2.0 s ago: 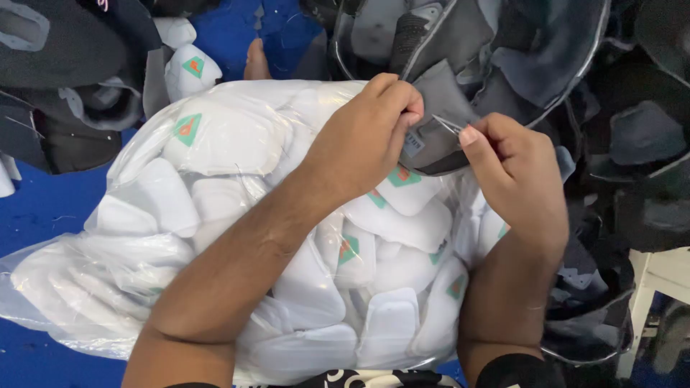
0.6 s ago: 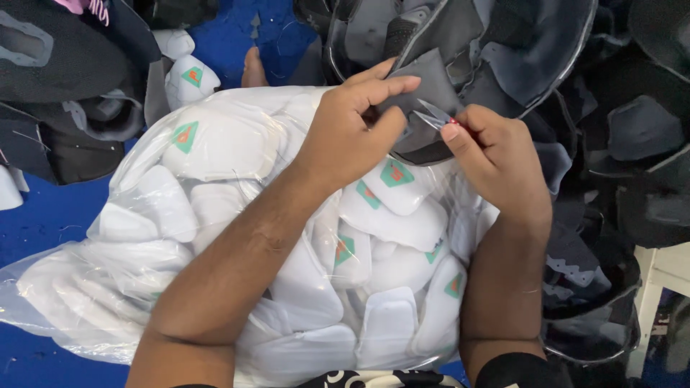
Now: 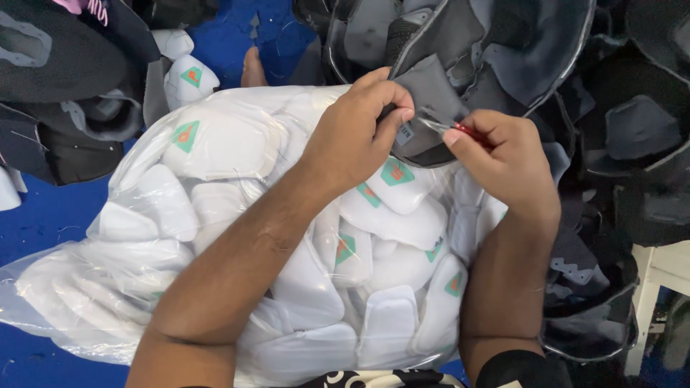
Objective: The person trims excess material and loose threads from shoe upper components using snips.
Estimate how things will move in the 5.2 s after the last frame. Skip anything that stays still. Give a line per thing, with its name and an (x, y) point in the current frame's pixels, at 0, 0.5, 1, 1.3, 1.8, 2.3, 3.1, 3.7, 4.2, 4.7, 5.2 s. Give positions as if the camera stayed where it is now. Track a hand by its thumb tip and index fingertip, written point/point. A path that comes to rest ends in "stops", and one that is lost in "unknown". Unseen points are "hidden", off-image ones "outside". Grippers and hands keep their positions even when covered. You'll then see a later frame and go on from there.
red-handled thread snips: (455, 128) (456, 126) (458, 123) (472, 108) (624, 114) (578, 126) (513, 141) (520, 129) (532, 128) (508, 171) (521, 141)
black and grey shoe upper: (485, 59) (488, 59) (490, 57) (489, 57) (478, 57) (522, 45) (458, 61) (439, 59) (314, 165) (335, 149) (376, 141)
left hand: (406, 113)/(403, 108) (417, 112)/(415, 115) (418, 111)/(416, 109) (404, 95)/(407, 88) (395, 100)/(408, 72) (428, 197)/(484, 160) (430, 152)/(451, 108) (405, 131)/(365, 20) (370, 117)/(369, 78) (364, 112)/(360, 81) (397, 112)/(395, 80)
right hand: (450, 136)/(464, 150) (434, 131)/(464, 140) (439, 133)/(464, 142) (468, 111)/(475, 127) (601, 87)/(588, 107) (505, 142)/(496, 112) (487, 131)/(471, 108) (496, 117)/(486, 118) (539, 124)/(506, 106) (466, 175)/(457, 158) (502, 131)/(479, 166)

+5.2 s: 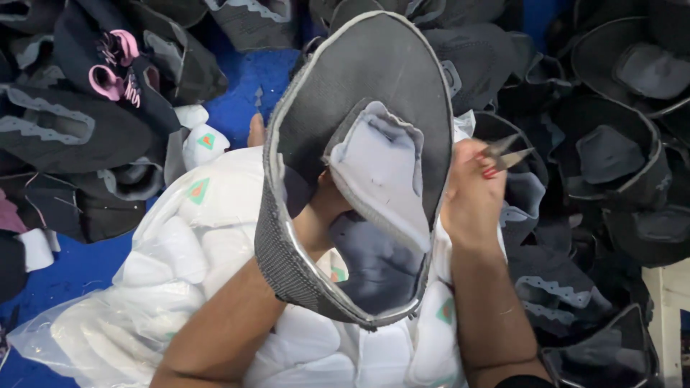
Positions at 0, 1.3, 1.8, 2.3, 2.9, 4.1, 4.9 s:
red-handled thread snips: (496, 162) (548, 159) (509, 129) (515, 128) (528, 127) hidden (471, 140)
black and grey shoe upper: (358, 172) (460, 77) (404, 123) (407, 126) (282, 68) (352, 104) (366, 111)
left hand: (371, 147)/(365, 120) (354, 152)/(369, 145) (327, 118)/(360, 99) (347, 135)/(365, 114) (338, 148)/(345, 131) (397, 166)/(395, 152) (380, 152)/(388, 157)
right hand: (475, 154)/(461, 187) (506, 143)/(507, 111) (481, 128)/(470, 113) (489, 124)/(472, 110) (496, 115)/(493, 102) (496, 156)/(472, 151) (453, 146)/(459, 140)

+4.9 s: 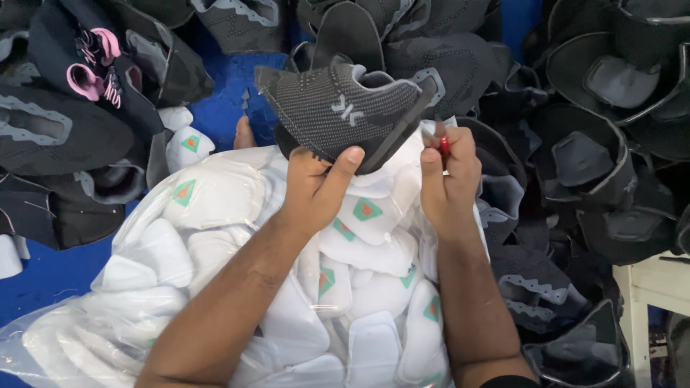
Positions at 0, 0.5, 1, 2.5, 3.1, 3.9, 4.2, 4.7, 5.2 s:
red-handled thread snips: (442, 141) (444, 145) (422, 147) (562, 166) (544, 130) (526, 116) (472, 90) (400, 54) (485, 131)
black and grey shoe upper: (345, 113) (346, 109) (339, 103) (452, 122) (374, 259) hidden hidden hidden hidden
black and grey shoe upper: (350, 41) (350, 41) (350, 41) (350, 41) (350, 41) (350, 41) (350, 41) (349, 77) (380, 134)
left hand: (359, 151)/(366, 157) (341, 143)/(362, 145) (328, 132)/(355, 139) (356, 151)/(312, 91) (382, 234)/(391, 235) (383, 141)/(387, 120) (340, 120)/(349, 111) (289, 105)/(288, 90) (262, 131)/(342, 117)
right hand: (426, 147)/(431, 142) (439, 157)/(438, 149) (407, 149)/(419, 144) (516, 137)/(516, 97) (588, 132)/(519, 127) (504, 91)/(489, 115) (372, 23)/(377, 18) (364, 62)/(369, 44) (440, 122)/(451, 112)

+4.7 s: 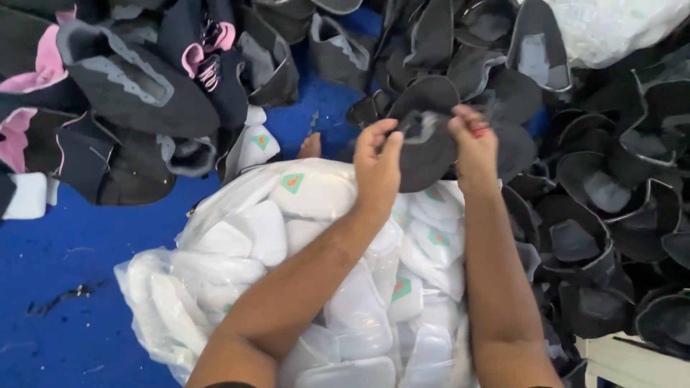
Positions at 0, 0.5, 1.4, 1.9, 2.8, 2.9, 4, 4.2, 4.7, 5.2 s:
red-handled thread snips: (479, 126) (535, 189) (583, 192) (591, 202) (481, 162) (479, 162) (492, 164) (490, 164) (498, 163) (492, 166)
black and grey shoe upper: (423, 133) (455, 176) (474, 164) (472, 134) (458, 116) (458, 114) (458, 118) (457, 121) (456, 122) (460, 127)
left hand: (400, 135)/(400, 125) (418, 141)/(471, 148) (454, 196)/(462, 171) (463, 174)/(471, 151) (462, 153)/(463, 133) (460, 149)/(460, 133) (447, 138)/(453, 127) (450, 144)/(454, 135) (448, 139)/(455, 127) (450, 145)/(455, 134)
right hand: (452, 124)/(455, 114) (504, 177)/(513, 172) (559, 177)/(562, 162) (597, 183)/(586, 166) (471, 167)/(476, 167) (470, 167)/(475, 168) (482, 166)/(483, 171) (478, 165)/(485, 172) (487, 164)/(493, 173) (480, 168)/(489, 173)

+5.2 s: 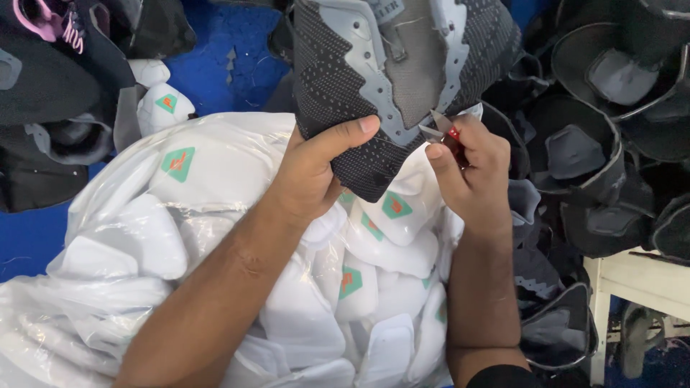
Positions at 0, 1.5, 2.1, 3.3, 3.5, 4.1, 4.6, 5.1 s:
red-handled thread snips: (447, 134) (533, 157) hidden hidden (475, 127) (514, 119) (464, 127) (471, 124)
black and grey shoe upper: (394, 75) (406, 112) (369, 113) (392, 121) (381, 117) (384, 130) (384, 130) (396, 124)
left hand: (367, 125)/(377, 99) (316, 119)/(368, 95) (294, 74)/(352, 67) (334, 89)/(392, 90) (324, 86)/(381, 84) (322, 84)/(374, 76) (323, 83)/(378, 79) (350, 96)/(381, 80)
right hand: (428, 142)/(446, 142) (491, 136)/(487, 121) (500, 123)/(480, 125) (470, 135)/(464, 145) (475, 136)/(476, 135) (509, 131)/(485, 138) (444, 132)/(463, 134) (443, 128)/(471, 139)

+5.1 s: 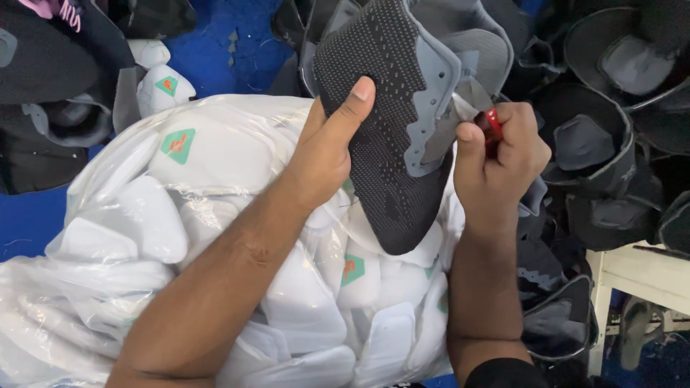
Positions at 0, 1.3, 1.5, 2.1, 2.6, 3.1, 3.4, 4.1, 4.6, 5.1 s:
red-handled thread snips: (484, 115) (476, 118) (469, 116) (491, 145) (561, 163) (478, 156) (535, 140) (511, 132) (503, 131) (470, 134)
black and grey shoe upper: (408, 113) (398, 107) (393, 97) (404, 108) (396, 102) (372, 85) (376, 87) (431, 55) (394, 71) (336, 63)
left hand: (361, 83)/(393, 67) (331, 66)/(377, 54) (324, 63)/(369, 56) (358, 88)/(391, 68) (339, 83)/(376, 65) (300, 56)/(358, 49) (300, 56)/(358, 48) (348, 100)/(376, 56) (294, 57)/(361, 39) (335, 67)/(314, 29)
right hand: (456, 118)/(483, 131) (468, 122)/(476, 134) (453, 120)/(470, 130) (459, 119)/(479, 122) (523, 122)/(556, 82) (472, 115)/(467, 99) (515, 116)/(495, 144) (467, 109)/(470, 97) (457, 134)/(453, 91) (498, 130)/(454, 125)

